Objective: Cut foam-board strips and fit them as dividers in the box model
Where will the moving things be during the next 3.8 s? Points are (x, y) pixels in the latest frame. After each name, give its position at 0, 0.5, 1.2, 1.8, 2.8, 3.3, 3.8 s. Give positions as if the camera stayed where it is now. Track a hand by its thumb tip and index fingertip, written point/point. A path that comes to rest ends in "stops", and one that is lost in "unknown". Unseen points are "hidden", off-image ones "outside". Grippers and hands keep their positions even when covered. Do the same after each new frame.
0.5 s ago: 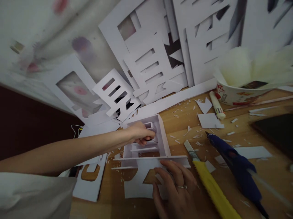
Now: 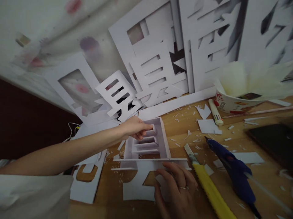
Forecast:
left hand: (154, 127)/(145, 132) (136, 147)/(139, 140) (143, 136)/(148, 139) (146, 140)/(150, 137) (145, 144)/(146, 137) (142, 156)/(140, 154) (147, 161)/(144, 157)
right hand: (161, 180)/(158, 172) (167, 156)/(167, 155) (158, 142)/(159, 144) (154, 137)/(154, 139) (154, 137)/(157, 144) (152, 136)/(154, 143) (156, 138)/(156, 144)

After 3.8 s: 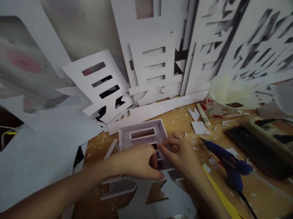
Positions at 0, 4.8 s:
left hand: (162, 178)/(154, 173) (143, 161)/(148, 162)

